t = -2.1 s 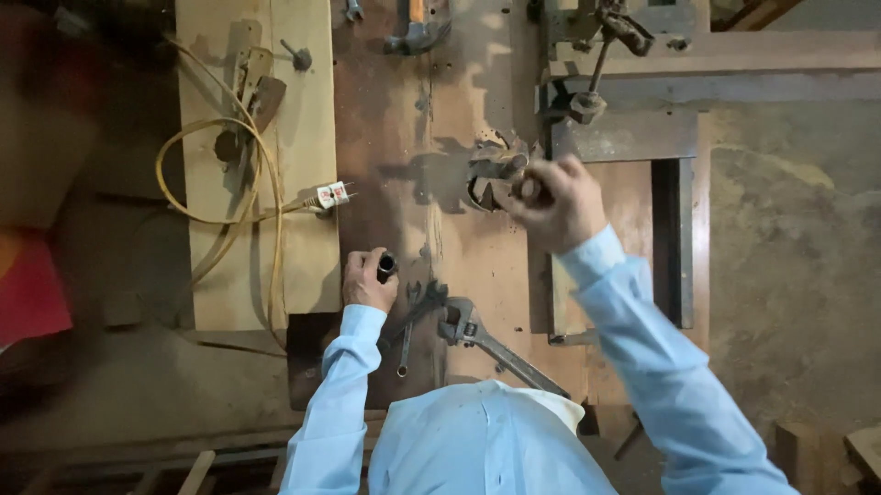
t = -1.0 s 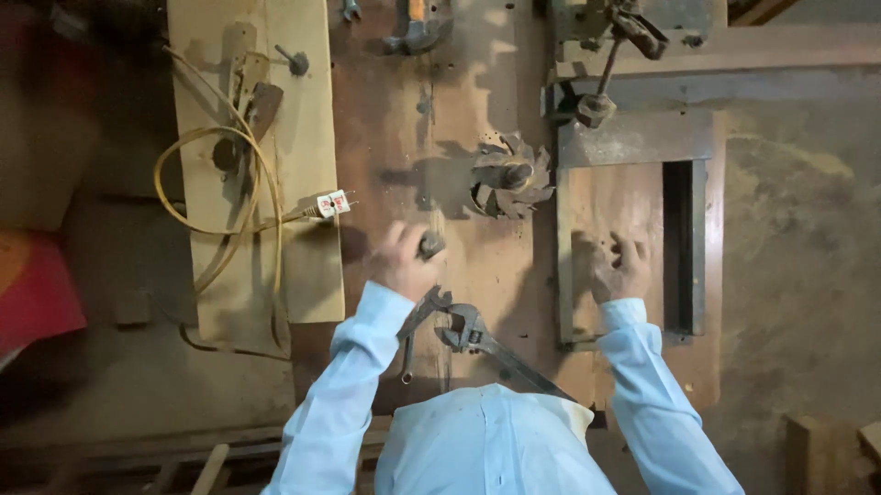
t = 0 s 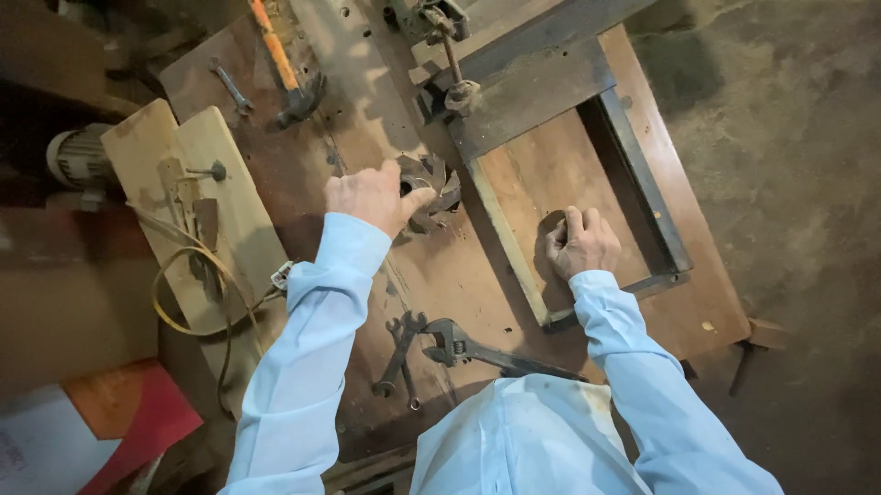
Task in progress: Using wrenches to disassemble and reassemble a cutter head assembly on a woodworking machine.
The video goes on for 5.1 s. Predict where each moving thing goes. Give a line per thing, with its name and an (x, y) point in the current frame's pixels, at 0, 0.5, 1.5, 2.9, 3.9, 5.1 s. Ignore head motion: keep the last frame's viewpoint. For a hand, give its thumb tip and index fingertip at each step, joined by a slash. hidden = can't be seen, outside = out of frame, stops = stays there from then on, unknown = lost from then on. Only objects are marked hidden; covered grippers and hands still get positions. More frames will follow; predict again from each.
dark metal spindle nut: (406, 186) (414, 189) (416, 191) (411, 189) (417, 190) (423, 190)
left hand: (426, 198)/(399, 182) (413, 210)/(410, 174) (416, 212)/(408, 174) (420, 202)/(388, 186) (414, 209)/(394, 183) (417, 216)/(417, 175)

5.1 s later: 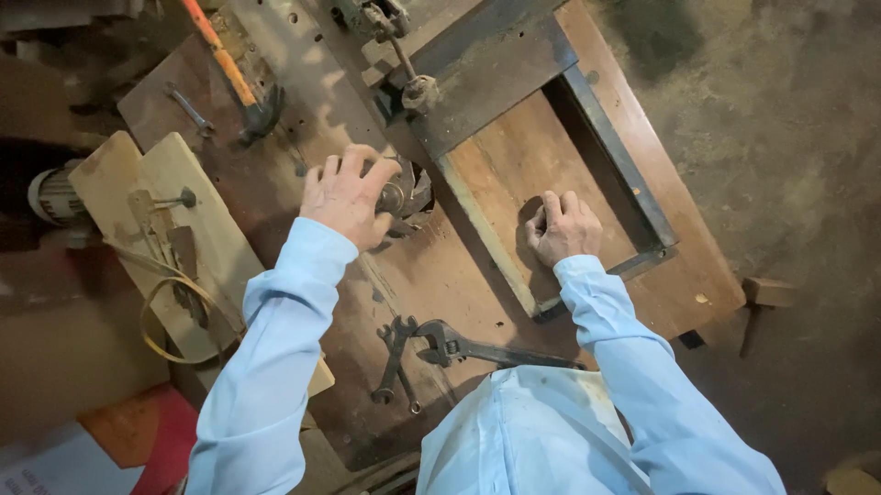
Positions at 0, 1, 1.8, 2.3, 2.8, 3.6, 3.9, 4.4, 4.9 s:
left hand: (388, 222)/(383, 180) (399, 221)/(393, 183) (395, 210)/(373, 187) (388, 221)/(389, 185) (387, 215)/(383, 189) (396, 207)/(368, 189) (389, 210)/(373, 186) (381, 219)/(376, 179) (371, 234)/(348, 204)

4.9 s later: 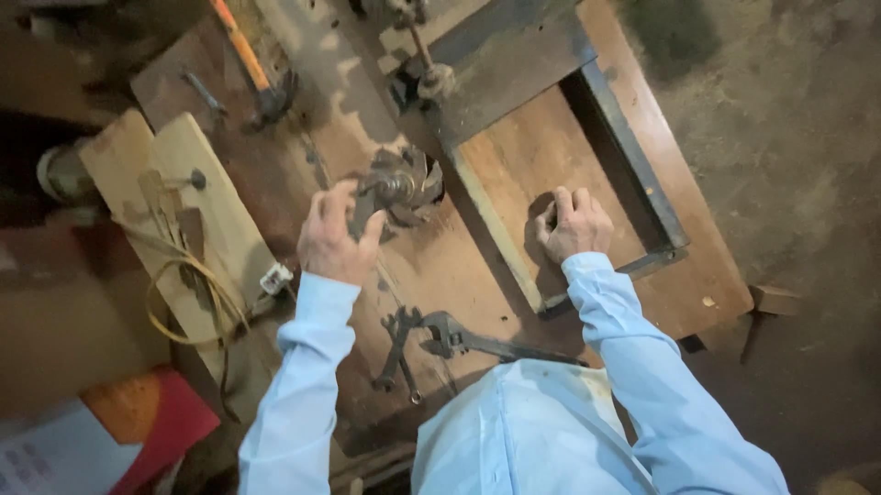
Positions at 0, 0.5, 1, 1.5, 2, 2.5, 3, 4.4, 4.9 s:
dark open-end wrench: (395, 348) (395, 347) (386, 357) (380, 361) (380, 354) (380, 353) (382, 348) (312, 227) (332, 232)
large adjustable wrench: (496, 345) (496, 345) (493, 338) (488, 337) (488, 336) (483, 199) (466, 167) (454, 177) (458, 194)
left hand: (379, 222)/(358, 190) (405, 369)/(394, 359) (405, 364)/(398, 374) (402, 367)/(392, 377) (403, 359)/(399, 374) (402, 362)/(396, 376) (403, 359)/(397, 371) (335, 237)/(331, 237) (358, 243)/(353, 247)
right hand: (548, 214)/(559, 201) (551, 252)/(553, 245) (530, 360)/(526, 330) (525, 360)/(527, 330) (518, 353)/(515, 328) (500, 210)/(523, 206) (486, 164)/(527, 164) (459, 185)/(483, 182) (455, 203)/(479, 205)

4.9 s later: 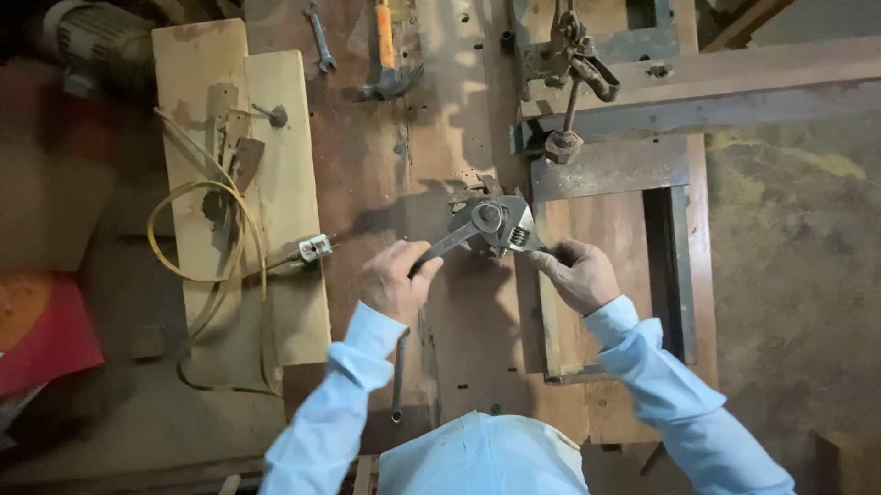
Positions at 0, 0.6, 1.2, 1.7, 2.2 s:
large adjustable wrench: (540, 247) (536, 243) (530, 248) (520, 257) (536, 287)
left hand: (439, 254)/(428, 255) (448, 264)/(436, 261) (448, 266)/(435, 259) (441, 256)/(430, 247) (438, 282)/(416, 279)
right hand: (530, 254)/(545, 264) (527, 248)/(541, 258) (524, 249)/(538, 265) (513, 262)/(517, 272) (549, 342)/(552, 341)

